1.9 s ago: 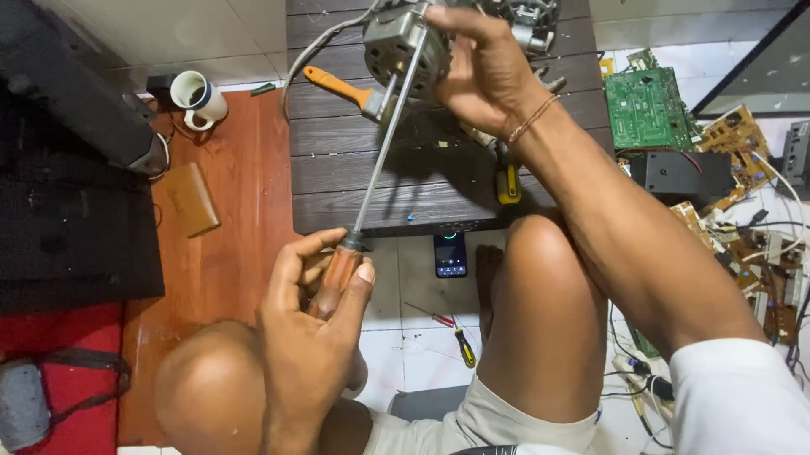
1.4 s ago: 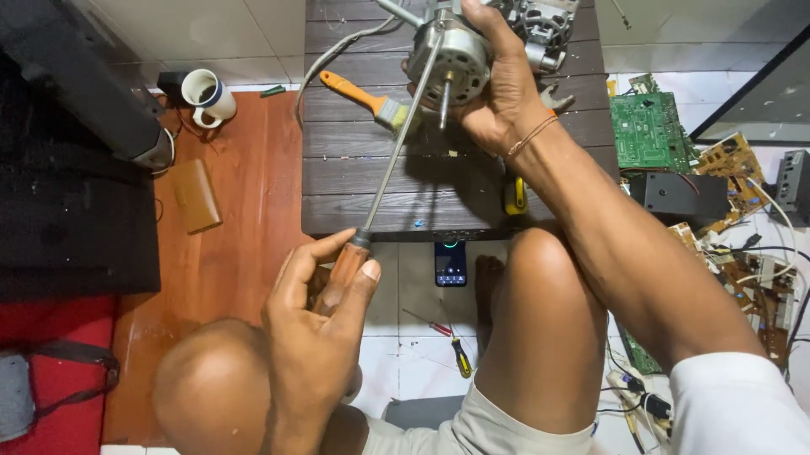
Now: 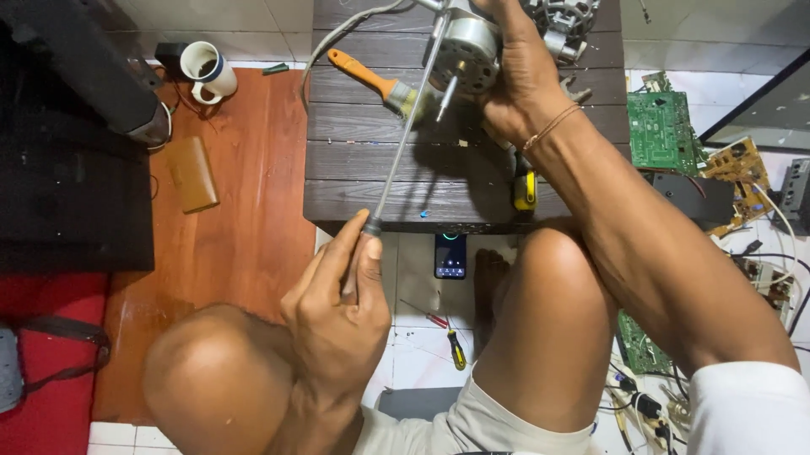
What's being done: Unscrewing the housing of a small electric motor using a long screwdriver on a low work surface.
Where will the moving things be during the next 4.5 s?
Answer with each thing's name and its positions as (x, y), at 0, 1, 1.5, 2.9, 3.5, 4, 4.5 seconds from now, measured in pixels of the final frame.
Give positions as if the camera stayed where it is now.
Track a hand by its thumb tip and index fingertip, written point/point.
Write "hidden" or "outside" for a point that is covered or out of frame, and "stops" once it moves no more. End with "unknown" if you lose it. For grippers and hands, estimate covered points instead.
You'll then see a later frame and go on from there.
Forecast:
left hand: (371, 249)/(362, 215) (395, 257)/(358, 211) (378, 256)/(343, 217) (332, 243)/(326, 209) (369, 262)/(343, 217) (369, 266)/(346, 215) (337, 244)/(341, 214)

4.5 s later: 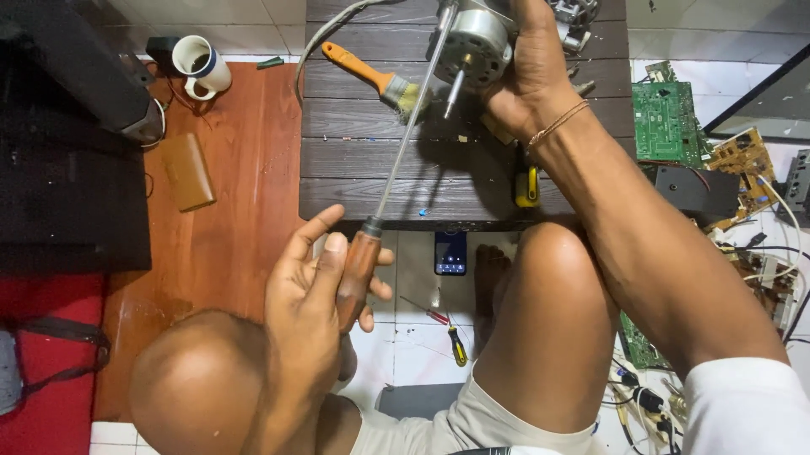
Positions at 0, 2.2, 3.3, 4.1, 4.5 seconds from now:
left hand: (335, 242)/(339, 211) (369, 260)/(340, 213) (357, 241)/(351, 209) (391, 259)/(391, 248) (372, 259)/(362, 240)

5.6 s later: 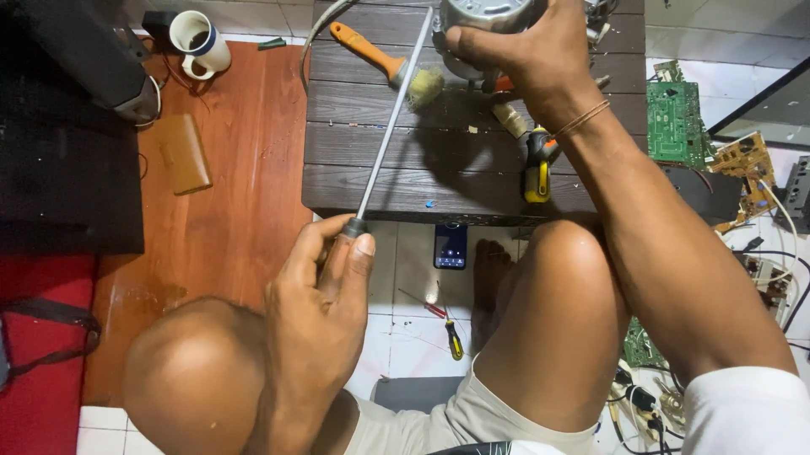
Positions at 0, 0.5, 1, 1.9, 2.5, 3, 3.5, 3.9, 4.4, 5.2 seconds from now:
long screwdriver with brown handle: (376, 168) (392, 172) (393, 169) (389, 168) (397, 173) (407, 183) (412, 190) (411, 208) (416, 207) (337, 155)
small silver electric motor: (487, 23) (501, 24) (489, 33) (487, 35) (477, 33) (476, 36) (481, 34) (465, 34) (473, 31) (456, 40)
left hand: (365, 250)/(356, 231) (376, 260)/(359, 232) (382, 255)/(364, 226) (366, 243)/(354, 213) (365, 247)/(381, 229) (377, 248)/(382, 215) (386, 250)/(391, 229) (415, 263)/(404, 236) (402, 256)/(412, 231) (403, 207)/(385, 193)
right hand: (453, 41)/(471, 3) outside (518, 1)/outside outside outside outside outside outside (482, 0)/outside (485, 5)/outside

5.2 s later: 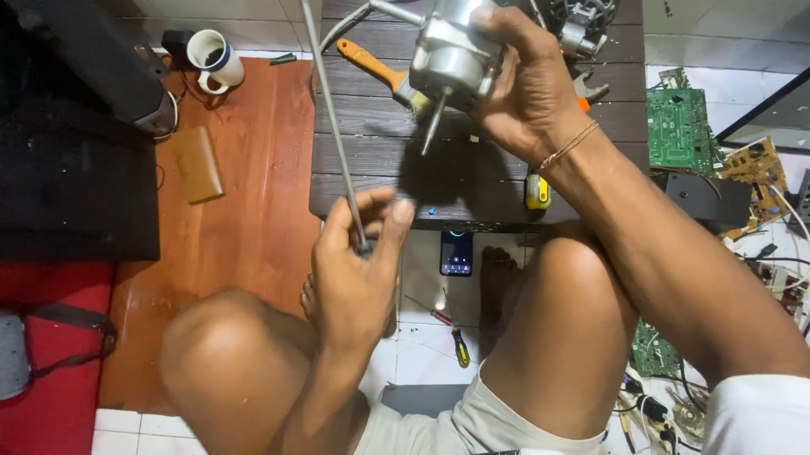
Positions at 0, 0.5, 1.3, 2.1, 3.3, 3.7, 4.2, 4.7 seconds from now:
long screwdriver with brown handle: (343, 164) (398, 108) (401, 118) (407, 139) (394, 347) (360, 276) (395, 230) (391, 231)
small silver electric motor: (457, 54) (459, 69) (463, 108) (455, 109) (450, 104) stops
left hand: (406, 214)/(389, 200) (470, 116)/(408, 104) (469, 139)/(423, 116) (451, 180)/(419, 148) (399, 407)/(401, 339) (372, 376)/(356, 333) (397, 302)/(376, 260) (392, 300)/(372, 256)
right hand: (483, 21)/(465, 11) (484, 52)/(475, 36) (454, 117)/(443, 82) (454, 112)/(447, 91) (449, 90)/(443, 72) stops

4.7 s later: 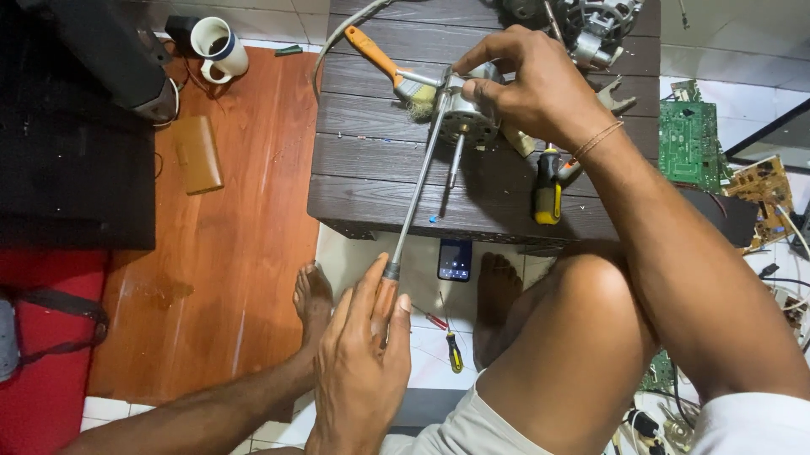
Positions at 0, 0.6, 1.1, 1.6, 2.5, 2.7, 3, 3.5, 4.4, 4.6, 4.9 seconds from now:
left hand: (401, 306)/(382, 259) (391, 302)/(380, 255) (374, 284)/(375, 258) (388, 298)/(370, 267) (392, 286)/(394, 261) (408, 301)/(388, 277) (386, 289)/(400, 277) (404, 296)/(385, 273) (385, 280)/(396, 257) (408, 288)/(392, 267) (402, 290)/(396, 272)

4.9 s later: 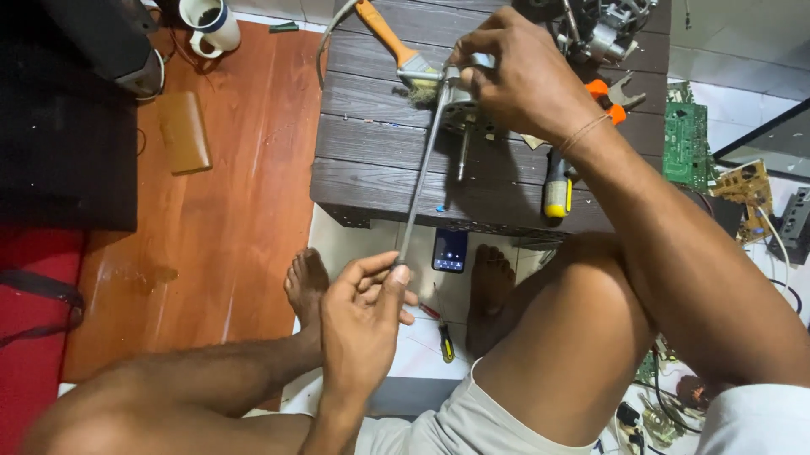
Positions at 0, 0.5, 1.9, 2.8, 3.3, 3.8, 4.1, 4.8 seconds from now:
long screwdriver with brown handle: (411, 221) (419, 222) (422, 226) (418, 224) (424, 225) (424, 223) (428, 222) (421, 224)
left hand: (403, 277)/(397, 259) (414, 279)/(398, 258) (402, 272)/(415, 248) (419, 277)/(411, 256) (408, 268)/(420, 248) (407, 262)/(424, 248) (414, 268)/(422, 243) (409, 260)/(428, 241)

